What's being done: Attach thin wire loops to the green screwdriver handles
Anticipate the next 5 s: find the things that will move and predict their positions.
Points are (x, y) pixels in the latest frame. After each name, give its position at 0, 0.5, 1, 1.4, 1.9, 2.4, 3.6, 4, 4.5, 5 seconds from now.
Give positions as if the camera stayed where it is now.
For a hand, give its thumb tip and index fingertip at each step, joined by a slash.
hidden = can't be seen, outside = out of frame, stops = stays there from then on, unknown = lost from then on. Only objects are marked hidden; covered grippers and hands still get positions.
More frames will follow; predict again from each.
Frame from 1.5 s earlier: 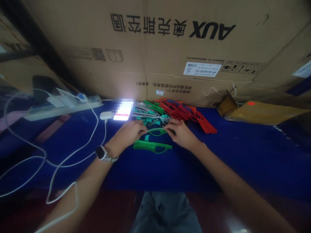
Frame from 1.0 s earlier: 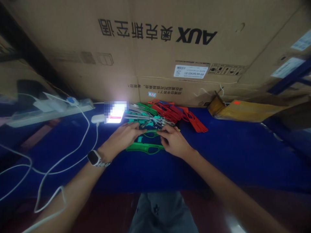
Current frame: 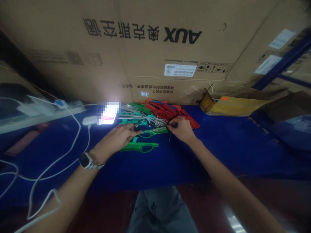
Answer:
left hand: (134, 134)/(142, 134) (137, 134)/(139, 138) (136, 135)/(140, 135) (136, 135)/(140, 135) (137, 135)/(142, 133) (143, 137)/(143, 135) (143, 131)/(144, 134) stops
right hand: (169, 125)/(169, 126) (163, 124)/(163, 124) (152, 131)/(153, 131) (158, 135)/(158, 136) (156, 135)/(156, 135) (157, 134)/(154, 133) (159, 131)/(158, 132) (159, 133)/(159, 134) (162, 131)/(160, 133) (163, 132)/(163, 134)

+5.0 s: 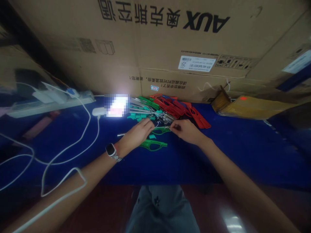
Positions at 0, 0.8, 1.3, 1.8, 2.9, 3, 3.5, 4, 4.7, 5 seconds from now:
small black and yellow screwdriver: hidden hidden (183, 120) hidden (181, 134) (181, 134) hidden hidden (183, 126) (183, 126)
left hand: (153, 128)/(153, 131) (154, 129)/(154, 131) (154, 129)/(154, 131) (154, 129)/(154, 131) (154, 133)/(154, 119) (152, 135)/(155, 122) (150, 136)/(155, 127) (154, 132)/(162, 131) (155, 132)/(161, 131) (155, 132)/(161, 128)
right hand: (172, 129)/(171, 131) (169, 132)/(165, 129) (170, 136)/(165, 130) (168, 126)/(165, 123) (169, 126)/(173, 131) (169, 128)/(175, 134) (164, 133)/(169, 138) (163, 133)/(169, 134) (169, 130)/(170, 131) (167, 131)/(169, 132)

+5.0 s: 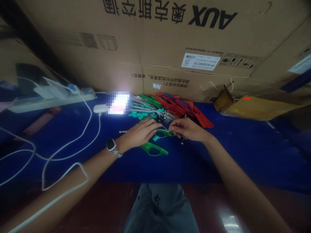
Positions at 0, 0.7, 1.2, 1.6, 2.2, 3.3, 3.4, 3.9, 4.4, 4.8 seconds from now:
green plastic handle shell with wiring: (163, 133) (164, 139) (159, 127) stops
metal tube with thin white wire: (150, 131) (151, 133) (149, 125) (149, 126) (144, 127) stops
left hand: (156, 130)/(163, 127) (155, 135)/(162, 127) (150, 126)/(154, 124) (148, 128)/(154, 120) (146, 129)/(151, 122) (148, 126)/(150, 124) stops
right hand: (168, 129)/(171, 131) (169, 129)/(171, 132) (167, 120)/(167, 123) (166, 114)/(166, 118) (168, 121)/(168, 126) (164, 121)/(166, 127) (165, 121)/(166, 127) (164, 122)/(167, 127) (167, 123)/(168, 129) (163, 124)/(164, 130)

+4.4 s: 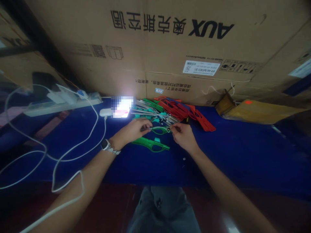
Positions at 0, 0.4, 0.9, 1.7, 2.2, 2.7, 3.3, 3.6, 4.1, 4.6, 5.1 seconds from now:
right hand: (170, 126)/(170, 132) (166, 127)/(167, 133) (167, 129)/(166, 134) (166, 127)/(167, 132) (160, 132)/(161, 130) (160, 129)/(159, 131) (161, 130)/(158, 133) (161, 131)/(159, 134) (158, 130)/(155, 129) (162, 130)/(160, 131) (162, 128)/(160, 133)

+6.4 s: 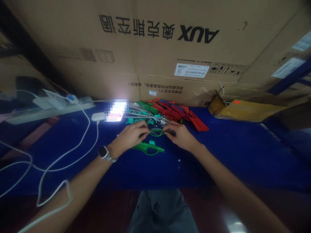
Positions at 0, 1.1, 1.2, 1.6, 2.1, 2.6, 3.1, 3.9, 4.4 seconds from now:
right hand: (166, 132)/(163, 133) (162, 133)/(159, 132) (163, 133)/(159, 132) (162, 131)/(158, 132) (164, 133)/(162, 134) (158, 135)/(155, 134) (159, 137)/(158, 137) (159, 131)/(162, 125) (160, 132)/(160, 126)

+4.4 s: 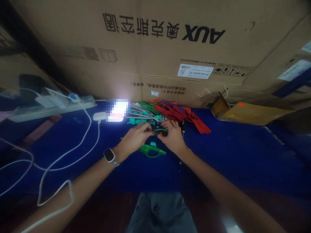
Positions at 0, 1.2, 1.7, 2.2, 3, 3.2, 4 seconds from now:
right hand: (161, 133)/(161, 127) (166, 134)/(163, 134) (167, 133)/(164, 135) (169, 139)/(163, 131) (168, 142)/(167, 131) (168, 142)/(167, 131) (165, 139)/(161, 133)

